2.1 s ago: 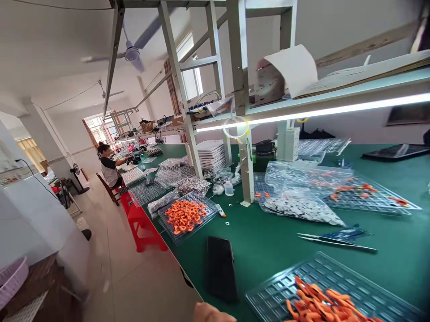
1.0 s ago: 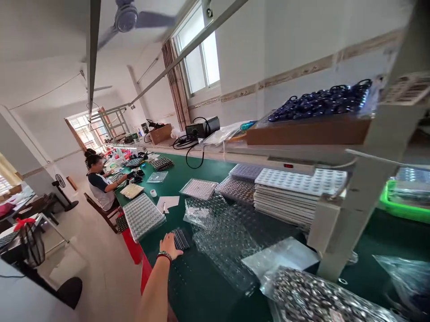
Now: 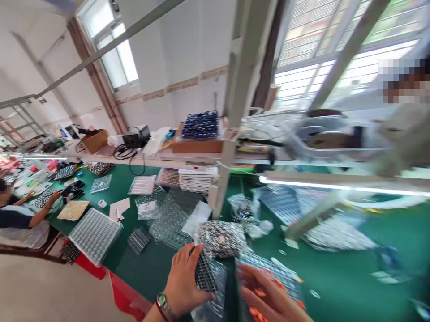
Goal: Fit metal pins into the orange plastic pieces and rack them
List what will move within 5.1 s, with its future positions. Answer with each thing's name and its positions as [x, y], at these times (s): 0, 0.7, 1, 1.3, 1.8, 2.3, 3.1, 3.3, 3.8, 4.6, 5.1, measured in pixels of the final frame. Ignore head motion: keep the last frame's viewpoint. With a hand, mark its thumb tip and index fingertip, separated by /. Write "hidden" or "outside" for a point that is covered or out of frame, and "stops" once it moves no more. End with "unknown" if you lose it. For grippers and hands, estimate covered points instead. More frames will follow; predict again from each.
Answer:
strip of metal pins: [205, 273] outside outside outside outside outside outside outside outside outside outside
dark sheet of metal pin strips: [205, 271] outside outside outside outside outside outside outside outside outside outside
left hand: [212, 301]/[198, 246] [303, 286]/[294, 297] [304, 287]/[297, 300] [295, 289]/[288, 301] [287, 303]/[281, 316] [283, 305]/[279, 319] outside outside [272, 317]/outside outside outside
right hand: [240, 282]/[234, 264] [334, 294]/[306, 298] [334, 295]/[308, 302] [320, 293]/[299, 301] [303, 307]/[289, 315] [305, 312]/[288, 319] outside outside outside outside [295, 320]/outside

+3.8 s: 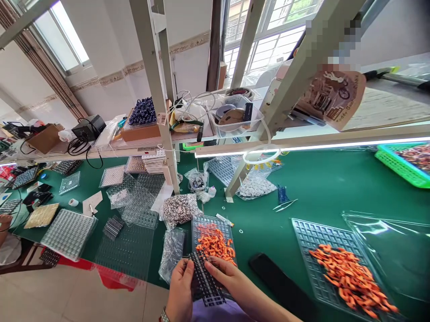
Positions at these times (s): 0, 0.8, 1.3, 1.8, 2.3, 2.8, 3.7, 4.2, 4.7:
strip of metal pins: [204, 280] [205, 283] [202, 275] [199, 275] [198, 277] [186, 272] [182, 270] [188, 265] [195, 260]
dark sheet of metal pin strips: [206, 280] [206, 283] [206, 275] [203, 275] [202, 277] [179, 274] [159, 270] [131, 249] [106, 231]
left hand: [194, 261]/[198, 266] [198, 269]/[202, 265] [196, 265]/[202, 267] [196, 270]/[200, 268] [194, 272]/[200, 272] [178, 278]/[183, 277] [159, 268]/[161, 274] unknown
right hand: [204, 260]/[204, 271] [206, 263]/[201, 270] [204, 257]/[201, 268] [203, 266]/[201, 276] [203, 267]/[198, 275] [182, 275]/[184, 285] [179, 273]/[182, 281] unknown

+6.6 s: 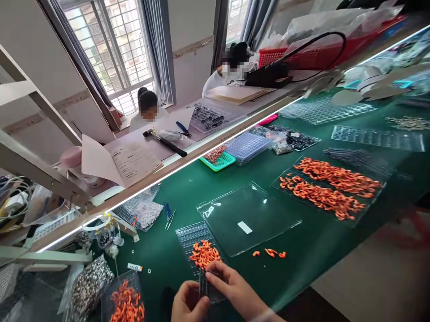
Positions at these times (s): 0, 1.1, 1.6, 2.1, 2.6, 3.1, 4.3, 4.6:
strip of metal pins: [204, 284] outside outside outside outside outside outside outside
left hand: [206, 299]/[203, 293] outside outside outside outside outside outside outside
right hand: [204, 275]/[208, 281] outside outside outside outside outside outside outside

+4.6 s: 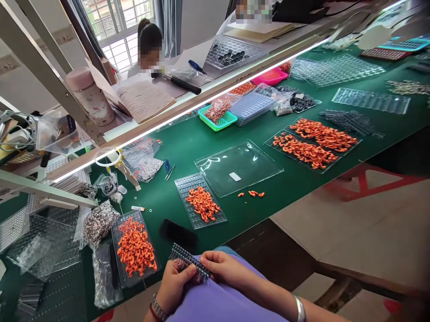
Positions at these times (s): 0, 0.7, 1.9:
strip of metal pins: [189, 262] [186, 257] [128, 271]
left hand: [197, 265]/[198, 276] [193, 261]/[193, 271] [137, 273]/[146, 276]
right hand: [196, 258]/[205, 268] [194, 254]/[204, 264] [170, 246]/[175, 255]

